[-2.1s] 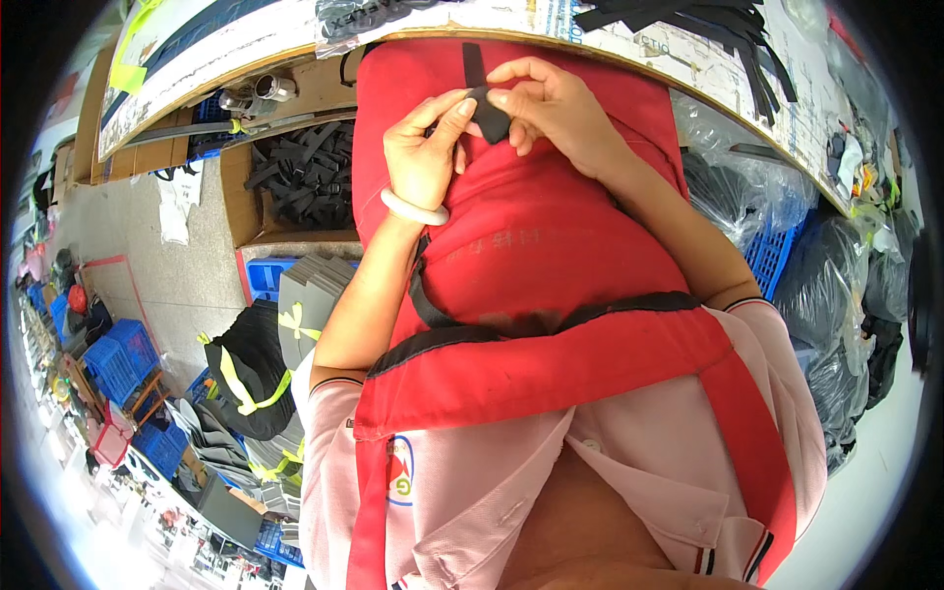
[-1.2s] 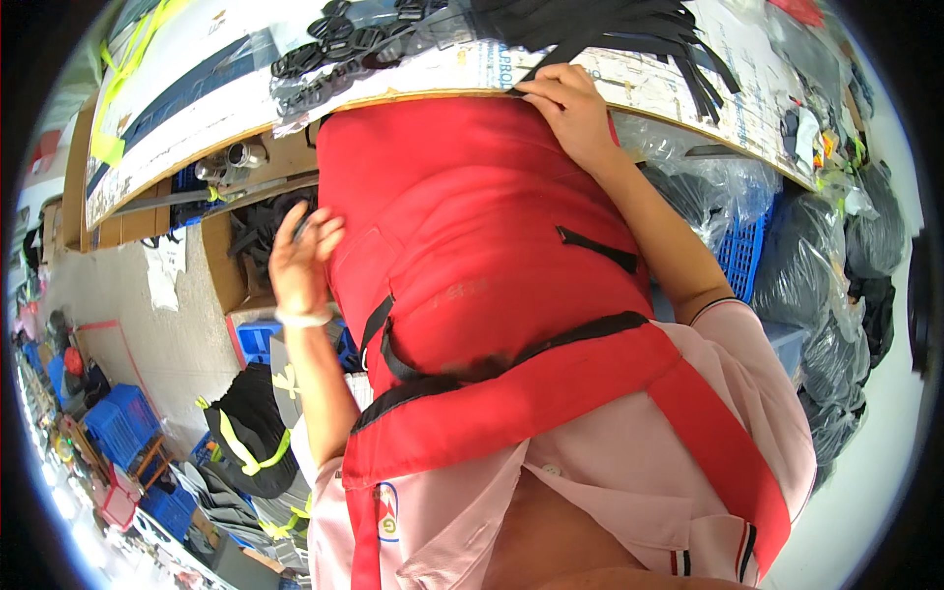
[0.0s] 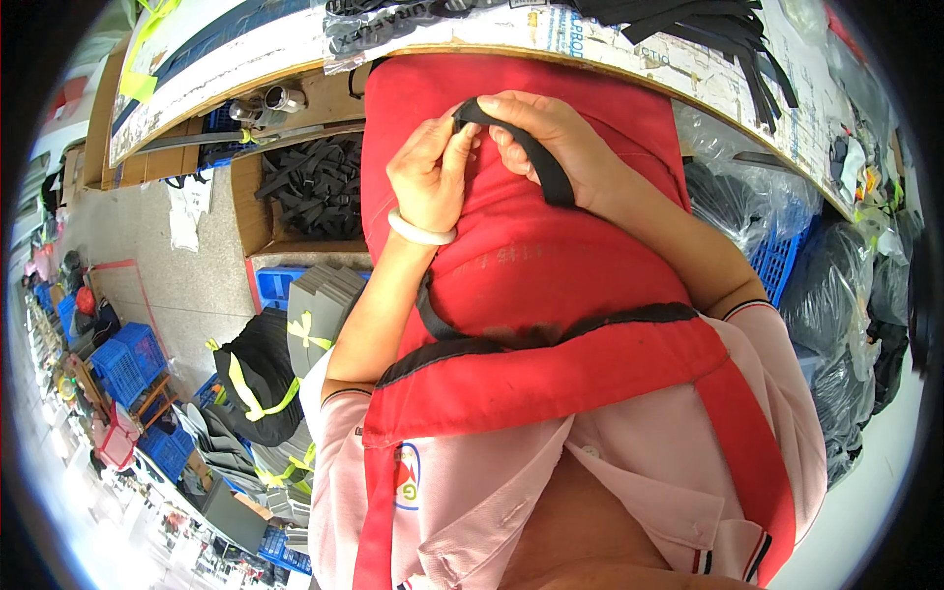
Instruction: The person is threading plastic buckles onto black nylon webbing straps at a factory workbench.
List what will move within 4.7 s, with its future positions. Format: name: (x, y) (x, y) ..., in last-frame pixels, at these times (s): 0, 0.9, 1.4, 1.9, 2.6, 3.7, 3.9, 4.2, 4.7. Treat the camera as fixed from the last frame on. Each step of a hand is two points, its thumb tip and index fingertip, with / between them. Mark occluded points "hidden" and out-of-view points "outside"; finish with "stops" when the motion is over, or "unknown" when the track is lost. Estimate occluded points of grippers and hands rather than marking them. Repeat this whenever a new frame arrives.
black webbing strap: (547, 170) (500, 141) (481, 161) (248, 177) hidden hidden hidden hidden hidden
black plastic buckle: (466, 114) (473, 117) (484, 143) hidden hidden hidden hidden hidden hidden
handful of black plastic buckles: hidden hidden hidden hidden outside (470, 39) (488, 99) (482, 139) (475, 145)
black plastic buckle: hidden hidden hidden hidden hidden hidden (510, 74) (516, 81) (493, 111)
left hand: (468, 129)/(468, 112) (463, 115)/(471, 108) (472, 142)/(472, 127) (253, 228)/(238, 217) (452, 3)/outside (473, 17)/(476, 10) (486, 58)/(501, 58) (481, 103)/(499, 99) (462, 95)/(503, 107)
right hand: (493, 102)/(481, 121) (499, 123)/(501, 114) (495, 133)/(491, 150) (499, 118)/(495, 123) (508, 135)/(507, 139) (538, 55)/(528, 55) (523, 83)/(519, 86) (531, 88)/(521, 88) (508, 121)/(505, 119)

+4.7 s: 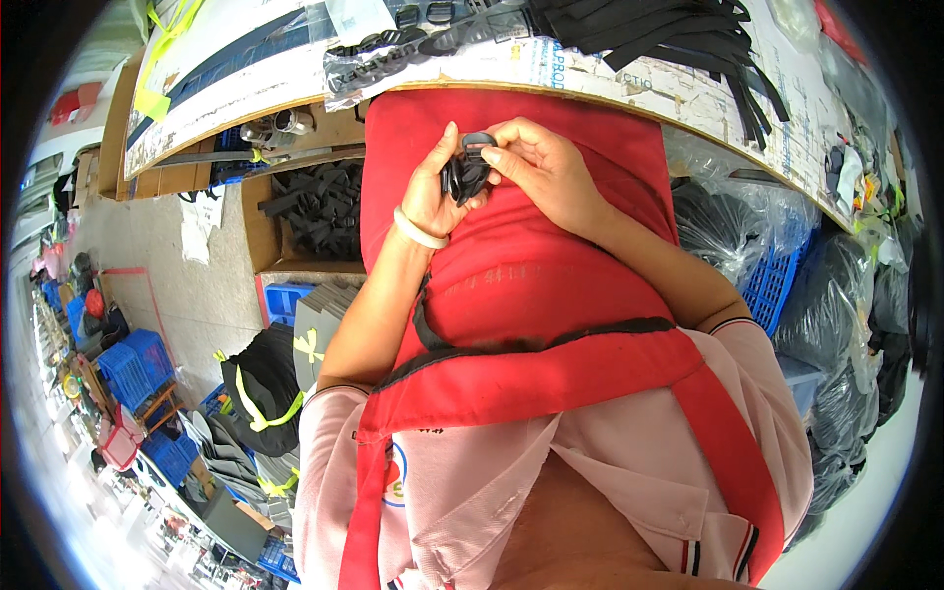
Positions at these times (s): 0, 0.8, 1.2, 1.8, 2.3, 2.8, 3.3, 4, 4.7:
handful of black plastic buckles: (463, 177) (471, 185) (476, 186) (469, 181) (451, 160) (455, 170) (460, 185) (458, 186) (275, 266)
black plastic buckle: (478, 145) (511, 137) (495, 148) (492, 138) (488, 131) (488, 138) (483, 141) (478, 140) (287, 216)
black webbing strap: hidden hidden hidden (567, 148) (549, 187) (532, 180) (488, 145) (491, 166) (356, 190)
left hand: (450, 129)/(489, 139) (483, 154)/(490, 136) (492, 155)/(498, 154) (490, 148)/(492, 142) (488, 150)/(486, 134) (484, 152)/(478, 135) (465, 146)/(485, 141) (464, 145)/(471, 134) (247, 242)/(253, 224)
right hand: (490, 155)/(488, 153) (532, 133)/(521, 149) (578, 98)/(577, 96) (554, 130)/(555, 130) (518, 137)/(514, 156) (511, 130)/(505, 138) (499, 152)/(506, 142) (498, 159)/(516, 178) (494, 140)/(495, 148)

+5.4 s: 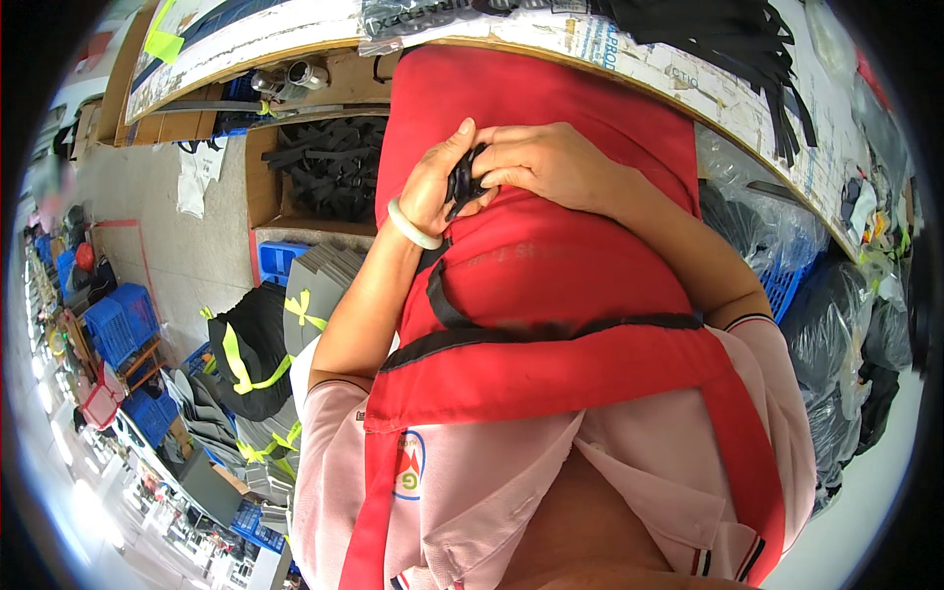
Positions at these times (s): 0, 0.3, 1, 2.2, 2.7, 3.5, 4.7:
handful of black plastic buckles: (463, 180) (463, 178) (483, 156) (486, 133) (479, 126) (484, 155) (325, 179)
black plastic buckle: hidden (484, 145) (505, 113) (513, 90) (505, 97) (512, 99) hidden
black webbing strap: hidden hidden (689, 45) (582, 160) (554, 152) (527, 126) hidden
left hand: (464, 119)/(497, 153) (464, 121)/(501, 137) (492, 112)/(505, 127) (511, 108)/(513, 94) (501, 107)/(499, 88) (498, 101)/(499, 96) (302, 141)/(317, 132)
right hand: (495, 181)/(485, 172) (504, 133)/(504, 139) (676, 47)/(683, 33) (559, 112)/(550, 129) (539, 95)/(526, 110) (543, 126)/(560, 145) (471, 157)/(468, 168)

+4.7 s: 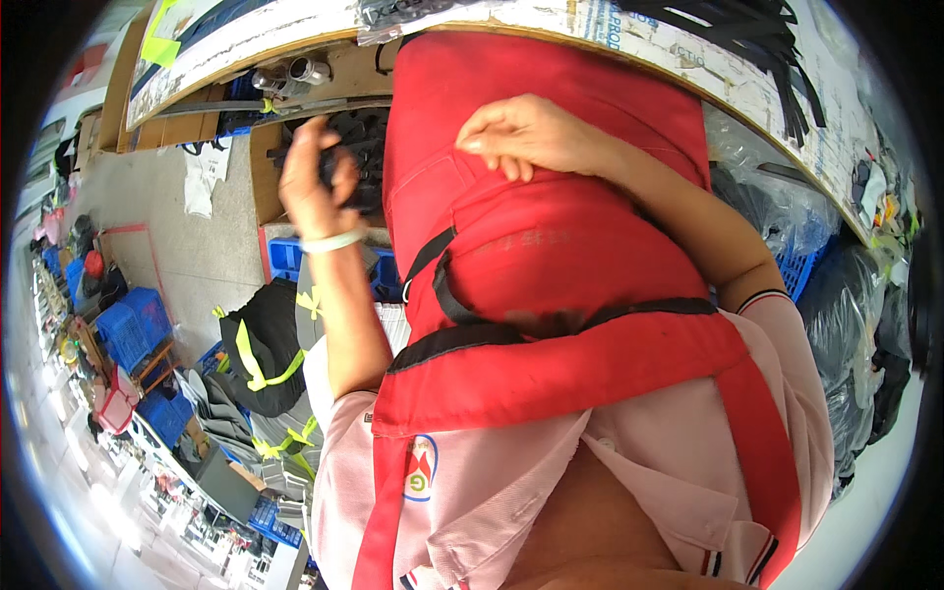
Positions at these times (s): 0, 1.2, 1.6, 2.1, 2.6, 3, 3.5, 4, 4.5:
handful of black plastic buckles: (327, 171) (489, 135) (502, 138) (511, 137) (493, 115) (495, 134) (498, 136) (433, 165) (454, 174)
black plastic buckle: hidden (518, 103) (527, 101) (533, 81) (521, 84) (524, 93) (527, 87) (468, 124) hidden
black webbing strap: hidden (744, 43) (724, 37) (588, 138) (565, 124) (546, 133) (541, 113) (509, 100) hidden
left hand: (302, 134)/(317, 125) (498, 94)/(515, 111) (516, 98)/(529, 110) (528, 99)/(539, 91) (524, 101)/(522, 84) (509, 93)/(522, 87) (519, 95)/(519, 85) (436, 121)/(444, 107) (445, 125)/(454, 111)
right hand: (475, 142)/(473, 153) (727, 44)/(722, 26) (710, 40)/(709, 27) (565, 93)/(560, 111) (553, 72)/(538, 83) (544, 96)/(539, 90) (545, 108)/(565, 129) (530, 75)/(530, 93) (470, 140)/(478, 157)

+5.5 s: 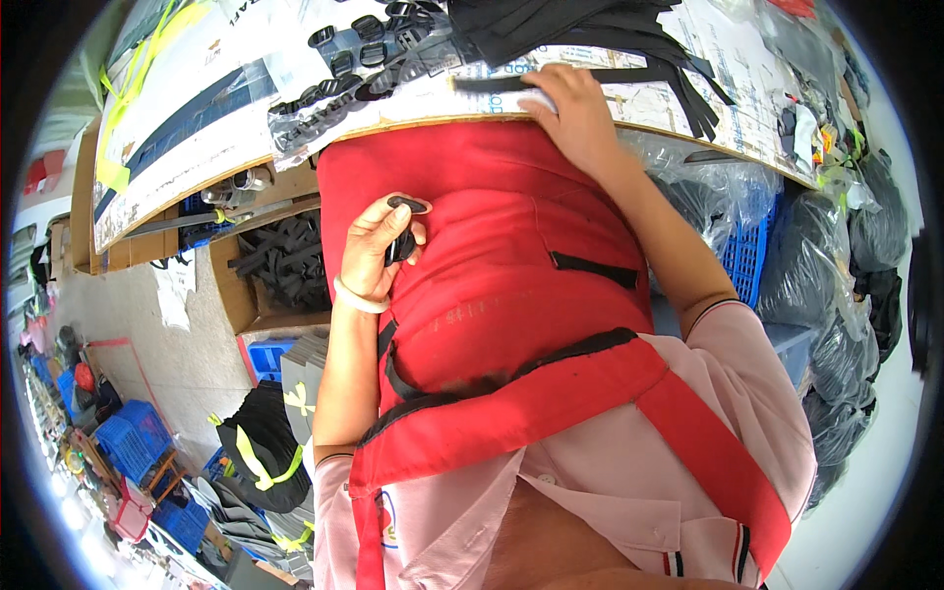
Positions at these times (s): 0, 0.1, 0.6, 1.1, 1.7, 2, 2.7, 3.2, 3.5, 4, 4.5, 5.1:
handful of black plastic buckles: (400, 245) (402, 244) (402, 231) (379, 216) (378, 218) (378, 217) (389, 223) (398, 236) (401, 237) (401, 242) (395, 255) (383, 274)
black plastic buckle: (407, 204) (412, 201) (404, 170) (396, 186) (397, 180) (396, 175) (405, 187) (403, 190) (405, 187) (408, 194) (407, 210) hidden
black webbing strap: (568, 80) (566, 90) (480, 208) (468, 212) (469, 224) (464, 215) (468, 214) (415, 195) (427, 206) (417, 210) (411, 212) hidden
left hand: (404, 205)/(416, 199) (406, 206)/(419, 204) (403, 190)/(412, 189) (401, 193)/(394, 185) (401, 197)/(392, 187) (401, 196)/(393, 184) (412, 202)/(406, 190) (394, 195)/(405, 186) (396, 192)/(401, 183) (398, 196)/(400, 184) (391, 211)/(396, 201) (389, 271)/(346, 216)
right hand: (530, 98)/(533, 78) (522, 119)/(527, 99) (459, 189)/(458, 194) (447, 190)/(448, 201) (423, 192)/(423, 204) (417, 177)/(416, 191) (423, 172)/(417, 182) (421, 193)/(415, 187) (426, 197)/(433, 190) (420, 187)/(427, 191) (412, 191)/(417, 207) (386, 248)/(386, 251)

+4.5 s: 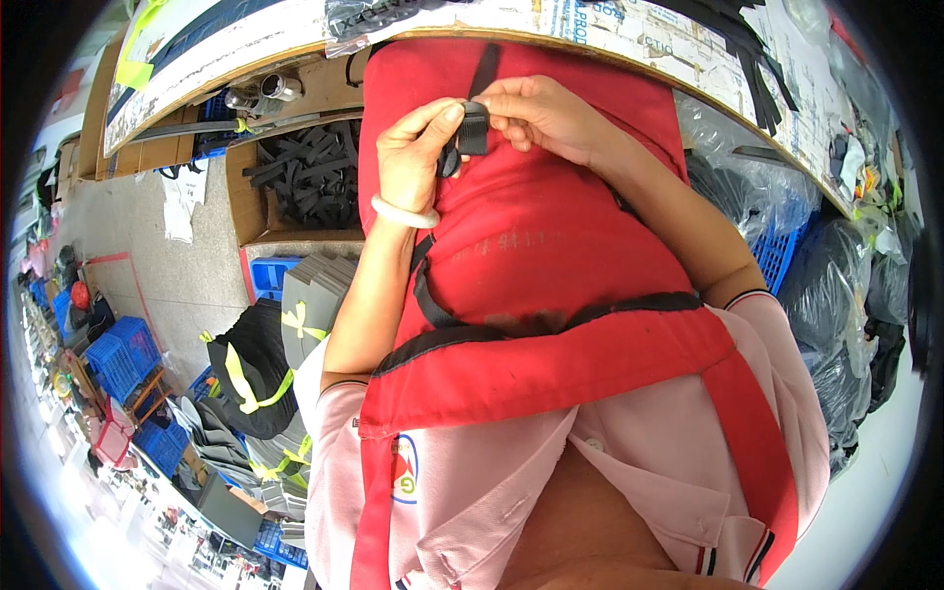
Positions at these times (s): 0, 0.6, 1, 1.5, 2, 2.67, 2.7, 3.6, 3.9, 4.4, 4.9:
handful of black plastic buckles: (448, 159) (431, 179) (420, 191) (465, 156) (472, 158) (430, 191) (431, 189) (434, 117) (417, 127) (430, 133) (442, 138)
black plastic buckle: hidden (413, 170) (472, 115) (489, 96) (492, 105) (423, 141) (423, 144) (450, 54) (448, 78) (463, 94) (447, 89)
black webbing strap: hidden hidden hidden outside outside outside outside (549, 82) (534, 121) (528, 135) (470, 96)
left hand: (455, 112)/(461, 104) (440, 174)/(405, 107) (448, 148)/(448, 120) (483, 109)/(497, 113) (475, 108)/(501, 116) (410, 143)/(438, 141) (410, 145)/(438, 143) (446, 78)/(462, 81) (453, 103)/(454, 91) (469, 125)/(465, 106) (444, 98)/(457, 93)
right hand: (483, 96)/(483, 114) (441, 150)/(438, 156) (483, 107)/(486, 122) (517, 83)/(518, 87) (661, 28)/(666, 14) outside outside (481, 44)/(487, 65) (477, 70)/(476, 93) (478, 87)/(466, 94) (483, 87)/(475, 86)

